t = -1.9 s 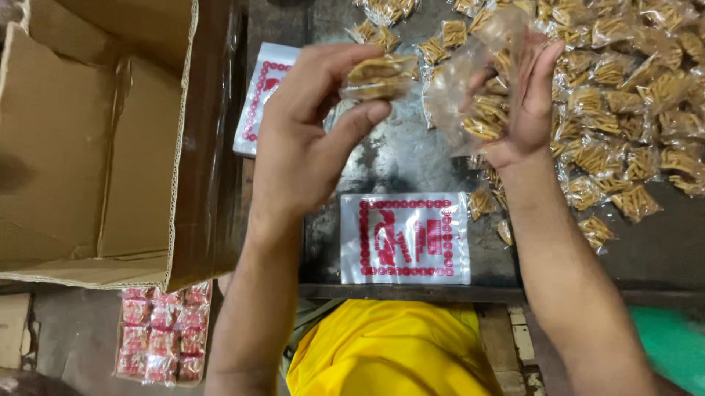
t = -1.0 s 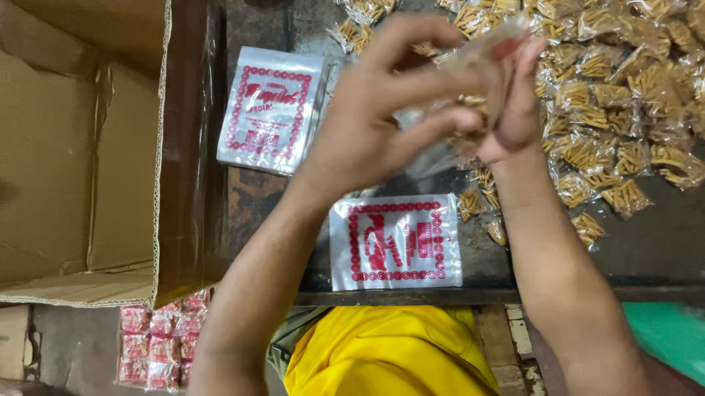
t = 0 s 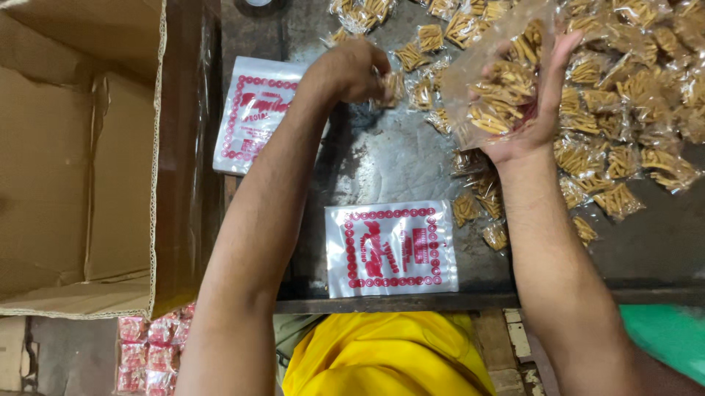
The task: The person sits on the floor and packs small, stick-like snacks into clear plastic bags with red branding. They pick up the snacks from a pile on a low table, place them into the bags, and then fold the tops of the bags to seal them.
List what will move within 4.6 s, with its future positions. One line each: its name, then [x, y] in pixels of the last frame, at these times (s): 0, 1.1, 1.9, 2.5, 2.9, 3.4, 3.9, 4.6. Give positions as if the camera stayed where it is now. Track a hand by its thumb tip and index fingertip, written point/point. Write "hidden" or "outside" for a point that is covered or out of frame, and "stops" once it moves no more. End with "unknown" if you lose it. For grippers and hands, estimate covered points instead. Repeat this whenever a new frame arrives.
clear plastic bag with red print: [501, 79] [478, 87] [460, 105] [446, 120] [437, 121] [427, 126] [422, 129] [432, 118]
small clear packets of snack sticks: [389, 88] [372, 119] hidden hidden hidden hidden hidden hidden
left hand: [394, 106]/[391, 84] [379, 142]/[375, 112] [462, 118]/[453, 99] [424, 114]/[430, 92] [410, 103]/[421, 96] [416, 120]/[414, 96] [403, 118]/[391, 121] [411, 147]/[409, 144]
right hand: [580, 50]/[533, 31] [559, 52]/[510, 35] [538, 63]/[451, 95] [524, 76]/[437, 92] [468, 133]/[426, 97] [461, 127]/[422, 98] [451, 138]/[415, 109] [458, 129]/[426, 96]

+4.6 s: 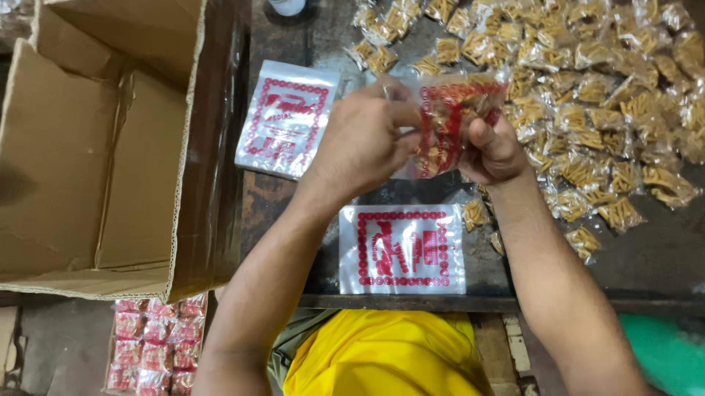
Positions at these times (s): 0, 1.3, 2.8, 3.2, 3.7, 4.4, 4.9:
clear plastic bag with red print: [449, 121] [389, 180] [394, 215] [429, 206] [336, 137] [161, 208] [199, 248]
left hand: [429, 147]/[427, 144] [390, 141]/[400, 156] [383, 194]/[387, 159] [429, 219]/[425, 189] [360, 151]/[347, 131] [167, 209]/[179, 208] [205, 236]/[201, 236]
right hand: [474, 132]/[443, 102] [416, 156]/[412, 143] [409, 239]/[406, 195] [434, 227]/[432, 179] [436, 215]/[453, 163] [482, 262]/[482, 262] [436, 247]/[436, 246]

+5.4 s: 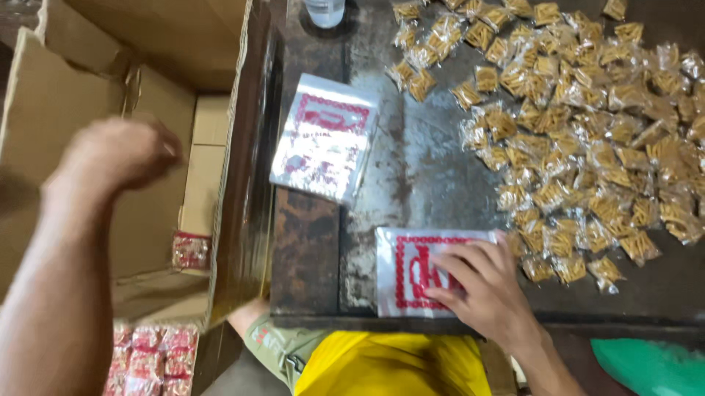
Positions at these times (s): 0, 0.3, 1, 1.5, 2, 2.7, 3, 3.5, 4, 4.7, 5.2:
clear plastic bag with red print: [437, 273] [437, 273] [437, 273] [437, 273] [437, 273] [462, 227] [485, 207] [467, 195] [541, 127] [470, 134] [461, 140]
left hand: [184, 168]/[180, 163] [276, 374]/[328, 366] [419, 316]/[411, 303] [381, 297]/[376, 288] [396, 309]/[387, 296] [341, 353]/[341, 340] [392, 312]/[381, 275] [461, 185]/[469, 179] [499, 200]/[490, 160] [452, 163]/[432, 136] [443, 181]/[461, 159]
right hand: [428, 296]/[437, 269] [428, 283]/[430, 277] [433, 276]/[436, 271] [437, 273]/[439, 266] [439, 274]/[442, 267] [487, 253]/[484, 239] [511, 229]/[482, 226] [514, 194]/[519, 171] [531, 169]/[537, 179] [456, 169]/[455, 163] [458, 176]/[455, 180]

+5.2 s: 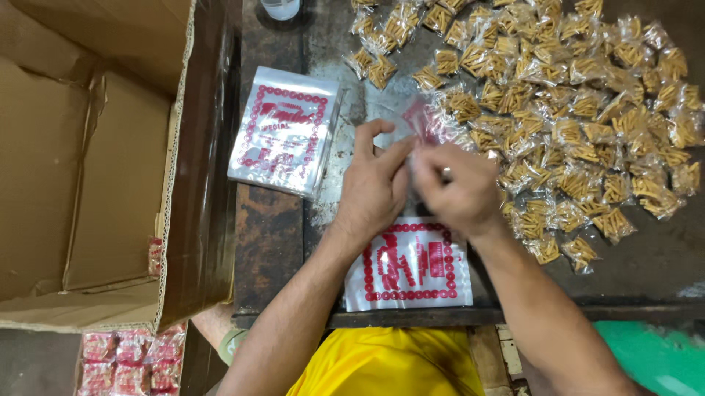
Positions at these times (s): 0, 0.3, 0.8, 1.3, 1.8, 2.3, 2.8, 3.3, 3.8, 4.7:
clear plastic bag with red print: [419, 126] [401, 137] [441, 141] [605, 70] [600, 75] [539, 98] [462, 122] [462, 129] [466, 133] [527, 132]
small clear packets of snack sticks: hidden hidden hidden hidden hidden hidden hidden [352, 122] [352, 122] [371, 124]
left hand: [401, 169]/[417, 146] [395, 178]/[381, 120] [409, 156]/[430, 121] [436, 46]/[406, 13] [464, 8]/outside [476, 75]/[481, 59] [407, 157]/[414, 100] [422, 176]/[438, 92] [420, 184]/[441, 112] [369, 124]/[372, 107]
right hand: [416, 163]/[413, 167] [400, 196]/[396, 190] [473, 139]/[461, 130] [635, 76]/[597, 60] [620, 103]/[620, 86] [581, 88]/[554, 69] [486, 131]/[478, 119] [478, 138]/[472, 129] [500, 126]/[483, 124] [548, 133]/[523, 130]

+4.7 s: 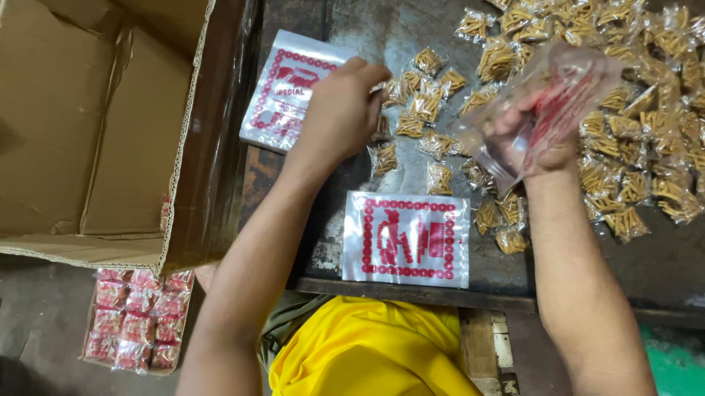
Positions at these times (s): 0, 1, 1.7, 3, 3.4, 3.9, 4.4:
clear plastic bag with red print: [540, 110] [533, 100] [514, 97] [465, 116] [445, 86] [452, 108] [424, 110]
small clear packets of snack sticks: [382, 92] [392, 91] [392, 106] [438, 126] [438, 124] stops
left hand: [380, 93]/[385, 76] [395, 100]/[395, 76] [406, 119]/[407, 105] [453, 142]/[450, 119] [431, 124]/[431, 93] [435, 138]/[422, 125] [432, 137]/[432, 123]
right hand: [562, 114]/[536, 109] [545, 109]/[531, 109] [552, 103]/[525, 107] [489, 112]/[492, 107] [385, 173]/[410, 129] [400, 166]/[398, 160] [474, 123]/[482, 83]

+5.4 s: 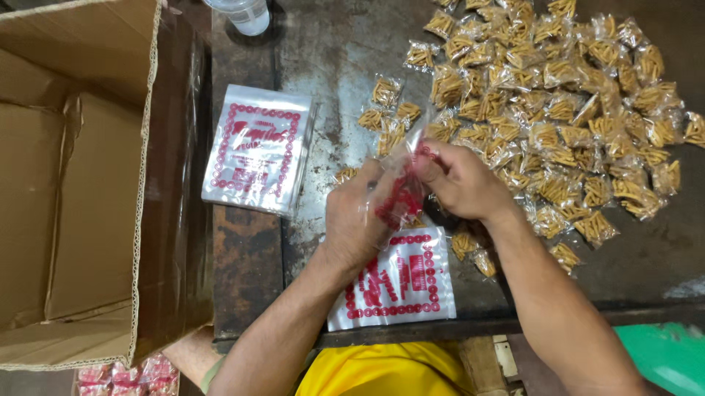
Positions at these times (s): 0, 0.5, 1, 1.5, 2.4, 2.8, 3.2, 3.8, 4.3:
clear plastic bag with red print: [404, 181] [416, 181] [411, 187] [390, 176] [410, 180] [407, 178] [427, 160] [510, 98] [510, 99]
small clear packets of snack sticks: hidden hidden hidden hidden hidden hidden [440, 161] [504, 126] [503, 125]
small clear packet of snack sticks: [371, 119] [371, 119] [371, 119] [371, 119] [371, 119] [371, 119] [371, 119] [372, 120] [372, 134]
left hand: [412, 195]/[399, 181] [416, 207]/[408, 203] [404, 203]/[398, 198] [413, 199]/[406, 180] [419, 195]/[409, 190] [404, 199]/[393, 187] [412, 183]/[417, 157] [390, 118]/[367, 109] [387, 140]/[393, 137]
right hand: [409, 169]/[410, 186] [428, 154]/[424, 187] [426, 156]/[408, 175] [413, 161]/[416, 186] [452, 134]/[431, 174] [431, 140]/[423, 178] [466, 117]/[437, 153] [538, 93]/[501, 112] [532, 94]/[499, 115]

